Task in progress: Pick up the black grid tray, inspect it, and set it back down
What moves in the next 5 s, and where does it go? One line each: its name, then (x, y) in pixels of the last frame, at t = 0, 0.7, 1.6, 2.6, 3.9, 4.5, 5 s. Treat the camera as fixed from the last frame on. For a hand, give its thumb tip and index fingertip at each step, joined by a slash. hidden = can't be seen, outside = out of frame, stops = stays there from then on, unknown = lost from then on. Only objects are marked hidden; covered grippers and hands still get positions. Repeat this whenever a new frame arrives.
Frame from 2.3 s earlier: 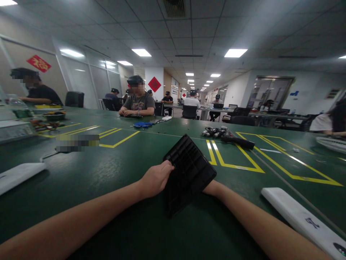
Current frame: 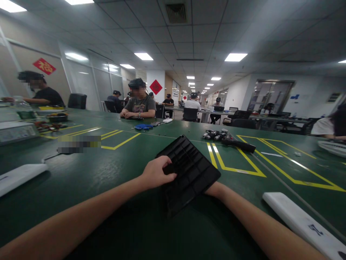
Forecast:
black grid tray: (187, 173) (132, 152) (131, 153) (134, 153) (184, 174) (188, 175) (187, 176)
left hand: (174, 173)/(171, 165) (134, 147)/(131, 149) (167, 168)/(164, 166) (136, 148)/(128, 152) (178, 175)/(174, 168) (145, 155)/(145, 149) (158, 150)/(155, 157)
right hand: (188, 178)/(181, 168) (215, 160)/(219, 153) (213, 160)/(215, 153) (216, 163)/(217, 159) (185, 180)/(178, 168) (184, 185)/(178, 167) (184, 185)/(177, 167)

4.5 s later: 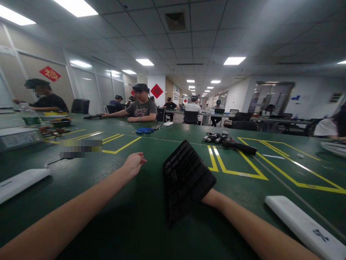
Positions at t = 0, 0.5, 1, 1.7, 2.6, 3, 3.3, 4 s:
black grid tray: (187, 180) (186, 181) (187, 180) (186, 180) (186, 181) (183, 175) (138, 153) (130, 157)
small black handle piece: hidden hidden hidden hidden hidden hidden (215, 163) (223, 167)
left hand: (145, 160)/(146, 153) (158, 154)/(155, 162) (172, 172)/(170, 175) (172, 175)/(170, 179) (175, 180)/(172, 172) (170, 176)/(166, 169) (143, 154)/(133, 158) (164, 175)/(173, 170)
right hand: (183, 190)/(177, 171) (183, 189)/(176, 172) (183, 186)/(175, 174) (184, 187)/(177, 174) (182, 187)/(175, 172) (186, 182)/(178, 171) (214, 165)/(212, 157) (178, 185)/(179, 172)

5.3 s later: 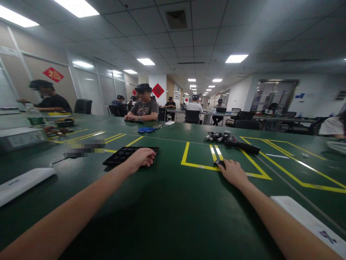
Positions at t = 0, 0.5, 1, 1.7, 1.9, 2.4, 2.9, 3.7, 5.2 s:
black grid tray: (131, 156) (133, 156) (183, 167) (192, 179) (192, 179) (192, 179) (192, 180) (191, 179) (128, 157)
small black handle piece: (221, 165) (221, 164) hidden hidden hidden hidden hidden hidden (230, 169)
left hand: (153, 154)/(153, 157) (140, 157)/(132, 160) (176, 167)/(172, 167) (157, 164)/(157, 159) (163, 161)/(162, 164) (177, 172)/(175, 174) (179, 178)/(177, 183) (174, 171)/(173, 171) (153, 156)/(156, 153)
right hand: (219, 164)/(223, 162) (219, 165)/(223, 162) (192, 174)/(189, 168) (190, 189)/(183, 173) (190, 188)/(182, 172) (190, 187)/(182, 173) (190, 189)/(182, 175) (189, 187)/(181, 173) (199, 167)/(204, 157)

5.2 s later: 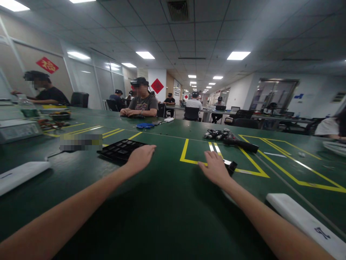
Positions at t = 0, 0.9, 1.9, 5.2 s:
black grid tray: (125, 151) (125, 151) (128, 152) (193, 176)
small black handle piece: (230, 166) (218, 162) (219, 162) hidden
left hand: (152, 151)/(155, 149) (170, 168)/(173, 163) (123, 140)/(122, 143) (177, 175)/(177, 175)
right hand: (199, 163)/(204, 154) (218, 163)/(220, 161) (218, 163)/(220, 161) unknown

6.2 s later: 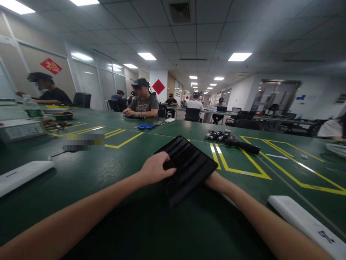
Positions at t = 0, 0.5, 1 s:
black grid tray: (184, 168) (141, 153) (140, 154)
small black handle piece: hidden (221, 162) (228, 165)
left hand: (173, 169)/(168, 163) (148, 152)/(138, 155) (174, 174)/(173, 175)
right hand: (197, 170)/(193, 162) (221, 164)/(221, 158) (182, 183)/(181, 173)

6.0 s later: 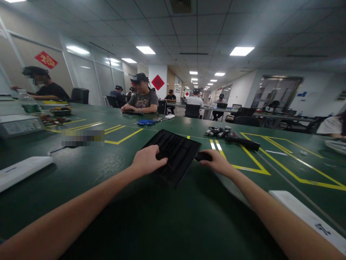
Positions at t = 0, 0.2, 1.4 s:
black grid tray: (171, 155) (144, 150) (142, 152)
left hand: (166, 159)/(158, 157) (151, 150)/(140, 153) (172, 171)/(171, 172)

